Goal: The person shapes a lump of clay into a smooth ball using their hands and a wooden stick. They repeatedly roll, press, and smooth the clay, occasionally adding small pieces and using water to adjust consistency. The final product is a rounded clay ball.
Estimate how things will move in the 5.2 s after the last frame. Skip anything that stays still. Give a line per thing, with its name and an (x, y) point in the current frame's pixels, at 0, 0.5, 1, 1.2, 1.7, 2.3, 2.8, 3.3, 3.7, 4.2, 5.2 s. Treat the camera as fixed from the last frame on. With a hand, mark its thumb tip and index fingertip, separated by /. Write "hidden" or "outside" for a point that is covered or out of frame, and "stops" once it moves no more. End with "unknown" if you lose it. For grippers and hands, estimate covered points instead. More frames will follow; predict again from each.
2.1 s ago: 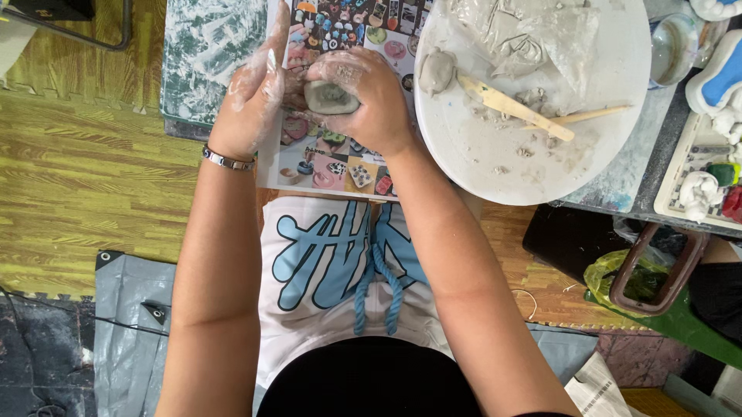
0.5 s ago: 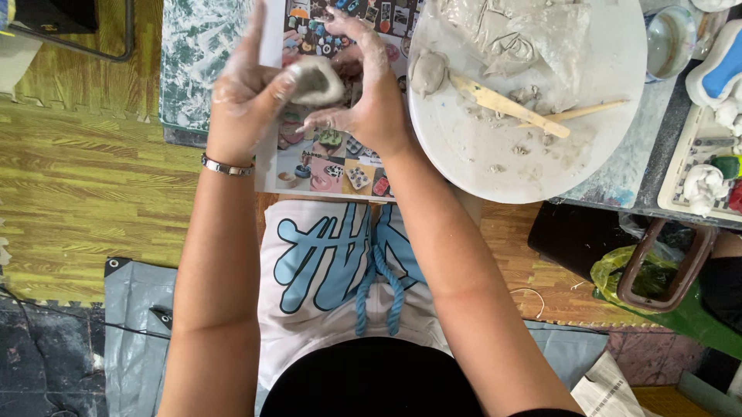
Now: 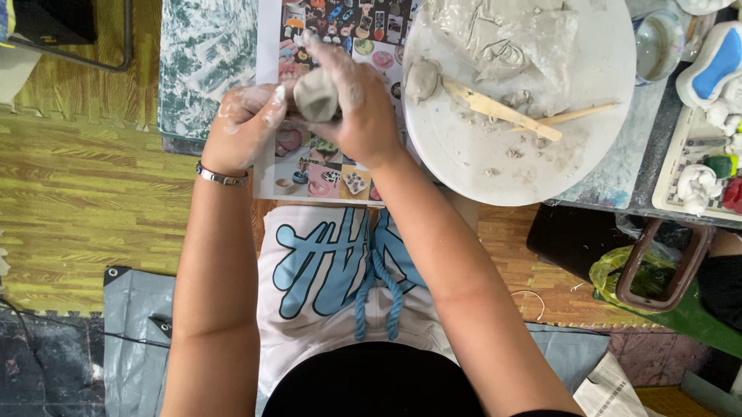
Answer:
lump of grey clay: (315, 96) (384, 172) (394, 212) (382, 192) (410, 163) (526, 171) (528, 174) (486, 188) (446, 201) (371, 188) (370, 191)
flat wooden sculpting knife: (502, 110) (502, 110) (502, 110) (502, 110) (502, 110) (502, 110) (502, 110) (502, 110) (502, 110) (489, 99) (620, 54)
left hand: (283, 95)/(278, 126) (306, 155)/(311, 82) (432, 252)/(425, 198) (409, 176)/(397, 167) (346, 113)/(403, 116) (371, 161)/(446, 128) (387, 178)/(426, 111) (523, 315)/(520, 219) (458, 198)/(452, 159) (364, 146)/(397, 124) (324, 150)/(351, 82)
right hand: (289, 116)/(307, 42) (357, 184)/(372, 158) (427, 204)/(381, 166) (415, 177)/(405, 144) (384, 222)/(427, 154) (560, 140)/(546, 147) (587, 151)/(557, 113) (491, 188)/(451, 124) (471, 189)/(483, 147) (495, 124)/(536, 103) (537, 111)/(566, 111)

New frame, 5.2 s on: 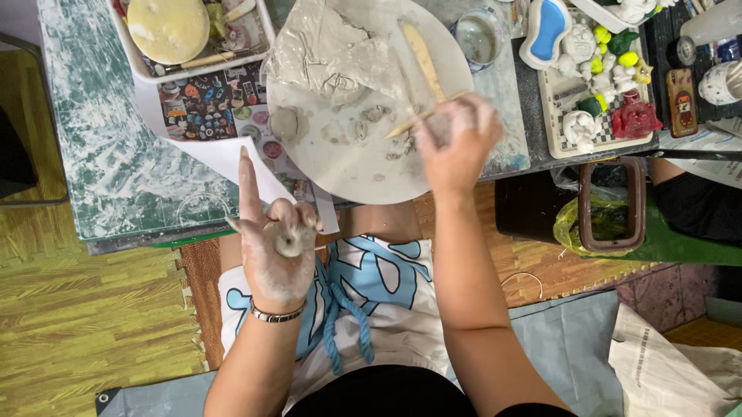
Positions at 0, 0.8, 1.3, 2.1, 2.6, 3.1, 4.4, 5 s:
lump of grey clay: (290, 239) (337, 222) (324, 222) (339, 219) (317, 221) (333, 214) (333, 213) (340, 218)
left hand: (227, 222)/(245, 156) (334, 194)/(326, 158) (299, 187)/(319, 202) (325, 184)/(336, 186) (298, 187)/(309, 195) (311, 180)/(333, 181) (306, 177)/(339, 185) (333, 189)/(340, 184)
right hand: (419, 120)/(438, 113) (349, 216)/(352, 193) (410, 161)/(416, 133) (341, 212)/(334, 193) (374, 151)/(369, 132) (342, 208)/(342, 190) (398, 159)/(410, 150) (354, 221)/(356, 202)

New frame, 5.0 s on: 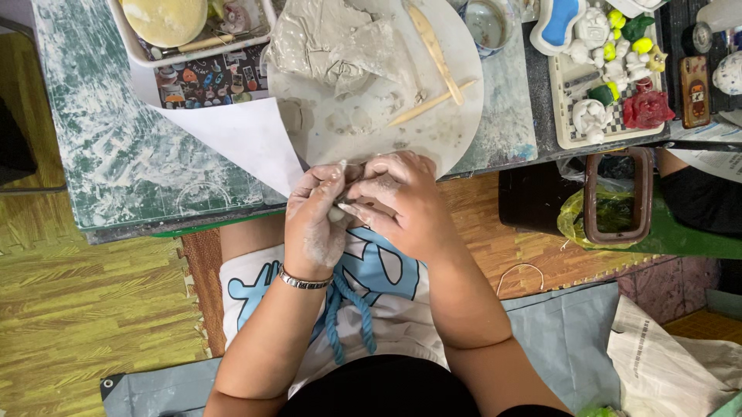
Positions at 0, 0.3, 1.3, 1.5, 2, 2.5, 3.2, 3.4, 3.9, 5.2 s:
lump of grey clay: (339, 210) (330, 207) (327, 207) (330, 203) (343, 195) (340, 201) (381, 228) (424, 199) (385, 284) (369, 173)
left hand: (332, 180)/(338, 175) (320, 175)/(325, 171) (297, 178)/(322, 161) (302, 171)/(325, 147) (330, 162)/(337, 164) (316, 165)/(330, 180) (300, 208)/(337, 137) (324, 227)/(356, 154) (397, 266)/(345, 190) (264, 282)/(285, 132)
right hand: (353, 213)/(355, 193) (420, 135)/(429, 124) (425, 113)/(434, 102) (425, 122)/(433, 115) (356, 199)/(356, 180) (381, 197)/(385, 181) (350, 235)/(362, 208) (416, 190)/(416, 188) (397, 297)/(414, 187) (366, 197)/(364, 144)

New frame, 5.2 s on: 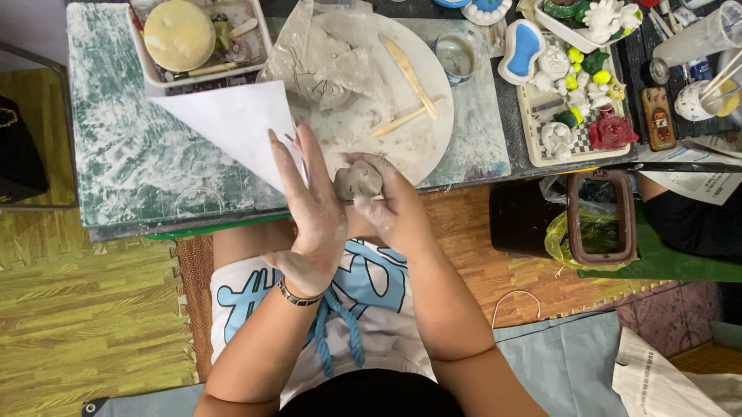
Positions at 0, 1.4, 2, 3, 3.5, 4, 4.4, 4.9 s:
lump of grey clay: (358, 181) hidden outside outside (363, 127) (341, 173) (366, 176) (391, 169)
left hand: (257, 261)/(283, 138) (358, 191)/(368, 138) (350, 184)/(364, 137) (347, 181)/(360, 138) (316, 163)/(314, 104) (341, 158)/(330, 135) (355, 169)/(357, 125) (341, 198)/(344, 122)
right hand: (354, 200)/(354, 156) outside outside outside (368, 144)/(367, 107) (341, 201)/(354, 135) (372, 145)/(366, 117) (406, 141)/(400, 150)

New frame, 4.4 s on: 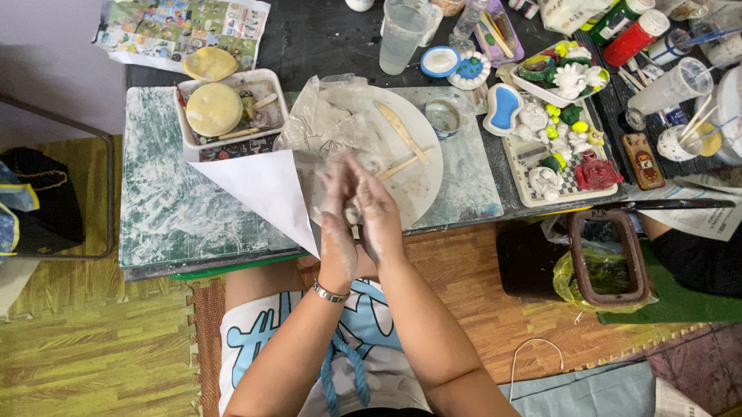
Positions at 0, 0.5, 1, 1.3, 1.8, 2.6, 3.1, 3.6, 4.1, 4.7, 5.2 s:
lump of grey clay: (352, 211) (377, 206) (346, 232) (354, 239) (335, 222) (375, 219) (327, 247) (344, 232) hidden hidden (349, 241)
left hand: (339, 203)/(343, 167) (325, 225)/(331, 165) (329, 231)/(346, 166) (344, 220)/(362, 225) (327, 216)/(326, 183) (339, 237)/(334, 183) (262, 217)/(324, 175) (336, 220)/(329, 182) (334, 222)/(342, 187) (321, 246)/(321, 177) (297, 224)/(313, 168)
right hand: (357, 184)/(352, 161) (389, 181)/(385, 189) (364, 230)/(366, 173) (405, 201)/(399, 158) (340, 221)/(329, 176) (372, 197)/(376, 212) (313, 253)/(310, 209) (338, 230)/(374, 182) (338, 212)/(330, 206) (338, 211)/(341, 223) (364, 219)/(353, 193)

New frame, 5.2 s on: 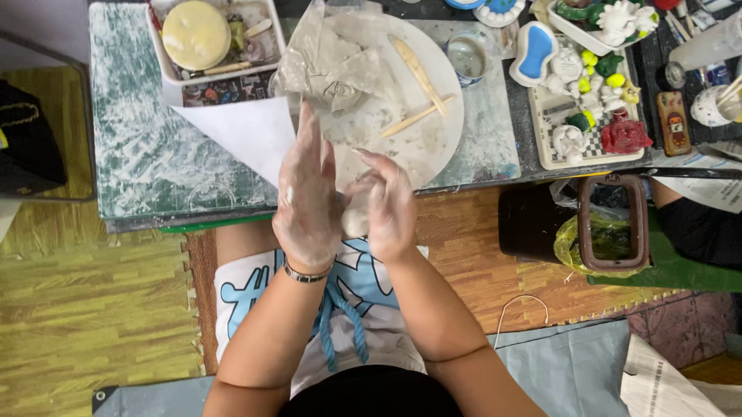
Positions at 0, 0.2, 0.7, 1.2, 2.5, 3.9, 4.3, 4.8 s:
lump of grey clay: (358, 213) (374, 223) (365, 217) (356, 211) (371, 302) (353, 259) (368, 241) (379, 224)
left hand: (302, 196)/(321, 128) (378, 228)/(373, 154) (373, 253)/(377, 248) (251, 227)/(317, 142) (406, 337)/(359, 263) (339, 240)/(338, 218) (351, 223)/(355, 212) (368, 217)/(366, 222)
right hand: (377, 190)/(364, 158) (392, 224)/(403, 131) (455, 182)/(430, 146) (328, 224)/(348, 167) (391, 262)/(358, 235) (333, 283)/(346, 223) (362, 234)/(369, 227) (396, 198)/(383, 215)

